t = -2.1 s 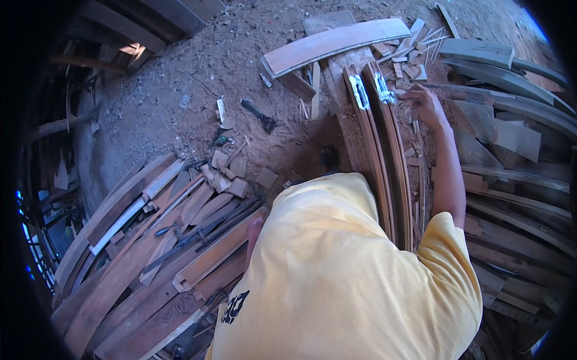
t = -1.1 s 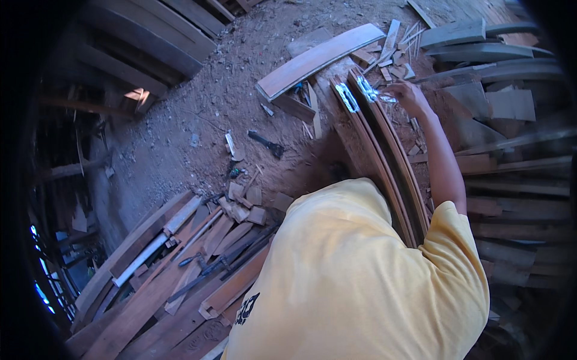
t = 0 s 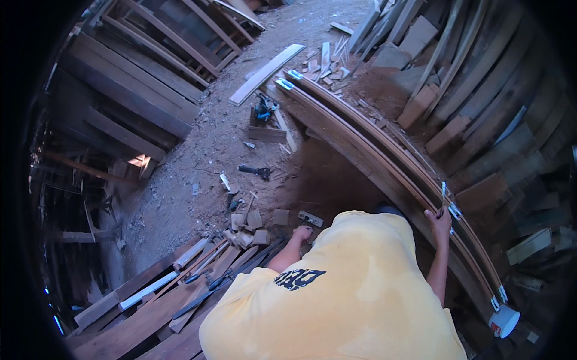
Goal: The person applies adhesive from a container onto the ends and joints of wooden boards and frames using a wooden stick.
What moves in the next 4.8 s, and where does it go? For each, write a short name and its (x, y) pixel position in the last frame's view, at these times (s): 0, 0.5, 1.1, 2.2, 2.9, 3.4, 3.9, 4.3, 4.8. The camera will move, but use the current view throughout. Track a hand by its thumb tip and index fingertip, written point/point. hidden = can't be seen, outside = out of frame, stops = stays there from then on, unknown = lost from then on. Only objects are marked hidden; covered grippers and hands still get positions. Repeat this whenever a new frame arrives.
wooden glue stick: (444, 198) (482, 230) (492, 251) (474, 315) outside outside (477, 326) (469, 336) (500, 335)
wide wooden board with tenon ends: (482, 193) (482, 193) (482, 193) (482, 193) (480, 192) (475, 205) (544, 191) (521, 214) (496, 237)
left hand: (313, 231)/(313, 229) (339, 205)/(335, 197) (407, 179)/(407, 168) (430, 168)/(430, 160) (484, 183)/(493, 172) (478, 202)/(480, 196) (552, 136)/(548, 133) (525, 209)/(522, 203) (501, 230)/(496, 228)
right hand: (426, 212)/(437, 218) (468, 240)/(477, 243) (485, 254)/(487, 260) (468, 316)/(463, 313) outside outside/(423, 359) (472, 325)/(472, 320) (463, 334)/(464, 329) (497, 340)/(494, 341)

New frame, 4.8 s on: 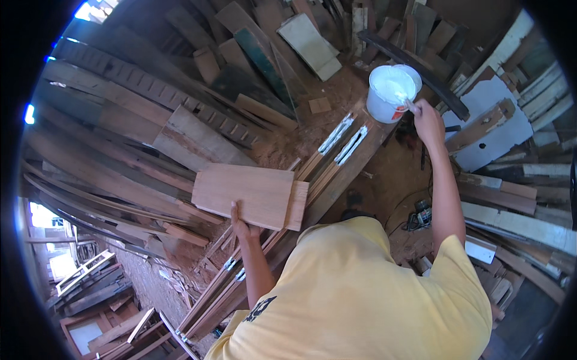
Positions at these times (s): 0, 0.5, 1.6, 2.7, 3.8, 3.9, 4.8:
wooden glue stick: (408, 103) (384, 94) (332, 171) (311, 214) (273, 190) (272, 190) (244, 214)
wide wooden board with tenon ends: (249, 195) (248, 201) (255, 206) (234, 209) (215, 217) (215, 217) (197, 215)
left hand: (234, 202)/(240, 196) (231, 210)/(237, 204) (243, 221)/(249, 210) (218, 228)/(223, 214) (199, 243)/(204, 223) (198, 243)/(203, 223) (185, 244)/(188, 228)
right hand: (414, 107)/(418, 109) (390, 92)/(389, 96) (355, 181)/(343, 171) (339, 218)/(317, 214) (318, 204)/(284, 197) (317, 205)/(284, 198) (285, 219)/(250, 219)

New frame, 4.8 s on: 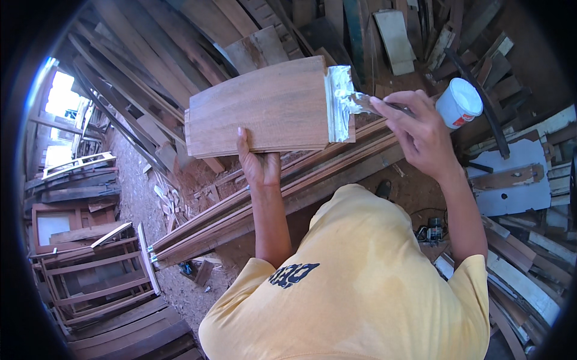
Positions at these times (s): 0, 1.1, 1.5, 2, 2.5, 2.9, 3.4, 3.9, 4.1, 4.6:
wooden glue stick: (362, 102) (484, 96) (451, 97) (461, 95) (434, 80) (415, 57) (412, 83) (430, 121) (429, 62) (423, 94)
wide wooden board with tenon ends: (267, 110) (288, 108) (313, 143) (312, 150) (333, 119) (323, 128) (307, 132) (301, 131) (306, 130) (295, 131)
left hand: (239, 131)/(246, 120) (258, 119)/(269, 101) (289, 108)/(296, 110) (284, 111)/(290, 115) (296, 70)/(302, 74) (276, 78)/(283, 83) (259, 84)/(267, 87) (250, 84)/(256, 86) (251, 83)/(257, 87) (221, 95)/(247, 92)
right hand: (394, 125)/(374, 104) (489, 100)/(484, 93) (453, 96)/(454, 96) (468, 97)/(464, 98) (452, 82)/(441, 75) (437, 69)/(430, 57) (433, 91)/(425, 78) (455, 121)/(447, 114) (451, 79)/(445, 69) (445, 109)/(436, 93)

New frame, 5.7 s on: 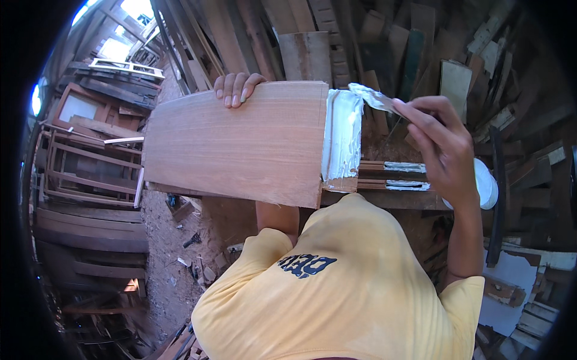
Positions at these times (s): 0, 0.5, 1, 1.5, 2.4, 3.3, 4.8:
wooden glue stick: (379, 100) (379, 191) (459, 134) (461, 183) (418, 144) (368, 154) (341, 167)
wide wooden board with tenon ends: (249, 142) (246, 143) (245, 144) (263, 132) (274, 141) (255, 146) (224, 136)
left hand: (214, 95)/(214, 101) (207, 95)/(214, 101) (219, 97)/(223, 102) (248, 98)/(258, 99) (249, 91)/(253, 91) (236, 92)/(236, 95) (180, 105)/(178, 107)
right hand: (412, 136)/(398, 114) (413, 202)/(397, 187) (481, 159)/(476, 148) (462, 181)/(463, 184) (441, 158)/(429, 143) (406, 172)/(389, 156) (356, 194)/(347, 165)

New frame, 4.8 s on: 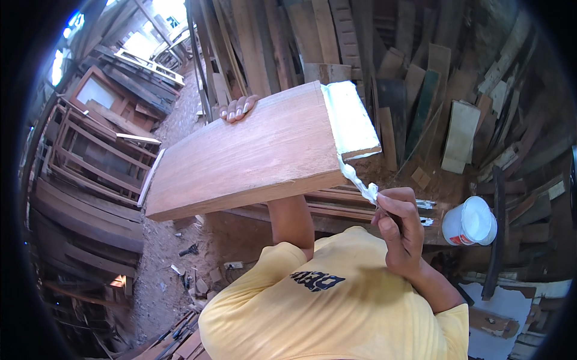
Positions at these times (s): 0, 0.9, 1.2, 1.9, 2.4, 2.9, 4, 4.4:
wooden glue stick: (371, 194) (383, 133) (376, 196) (385, 175) (379, 152) (385, 199) (385, 159) (434, 170)
wide wooden board with tenon ends: (260, 151) (260, 171) (259, 173) (261, 170) (262, 173) (262, 168) (262, 168) (259, 137)
left hand: (221, 113)/(222, 114) (228, 122)/(227, 126) (226, 124)/(226, 128) (234, 121)/(234, 124) (239, 117)/(241, 124) (240, 114)/(241, 121) (242, 115)/(246, 120) (233, 123)/(246, 104)
right hand: (380, 219)/(377, 192) (418, 158)/(403, 138) (414, 208)/(394, 193) (414, 195)/(403, 177) (416, 165)/(397, 152) (421, 205)/(400, 193) (418, 173)/(402, 158) (453, 187)/(438, 170)

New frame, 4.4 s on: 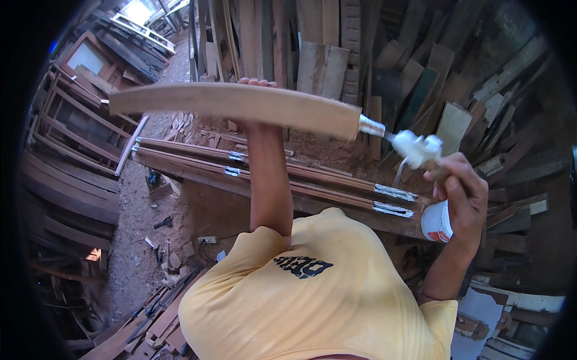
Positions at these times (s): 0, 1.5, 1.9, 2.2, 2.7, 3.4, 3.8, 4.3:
wooden glue stick: (427, 160) (459, 130) (404, 170) (427, 172) (447, 142) (431, 179) (473, 209) (442, 218)
wide wooden board with tenon ends: (245, 106) (340, 80) (323, 76) (309, 71) (315, 77) (306, 74) (292, 76) (364, 131)
left hand: (220, 89)/(237, 71) (293, 66)/(300, 64) (273, 68)/(281, 66) (255, 70)/(266, 67) (255, 75)/(266, 63) (246, 78)/(256, 66) (237, 78)/(246, 69) (347, 125)/(327, 105)
right hand: (445, 179)/(431, 160) (470, 161)/(470, 136) (420, 199)/(414, 173) (444, 202)/(442, 183) (455, 159)/(458, 144) (444, 194)/(442, 183) (477, 214)/(476, 208) (443, 217)/(440, 216)

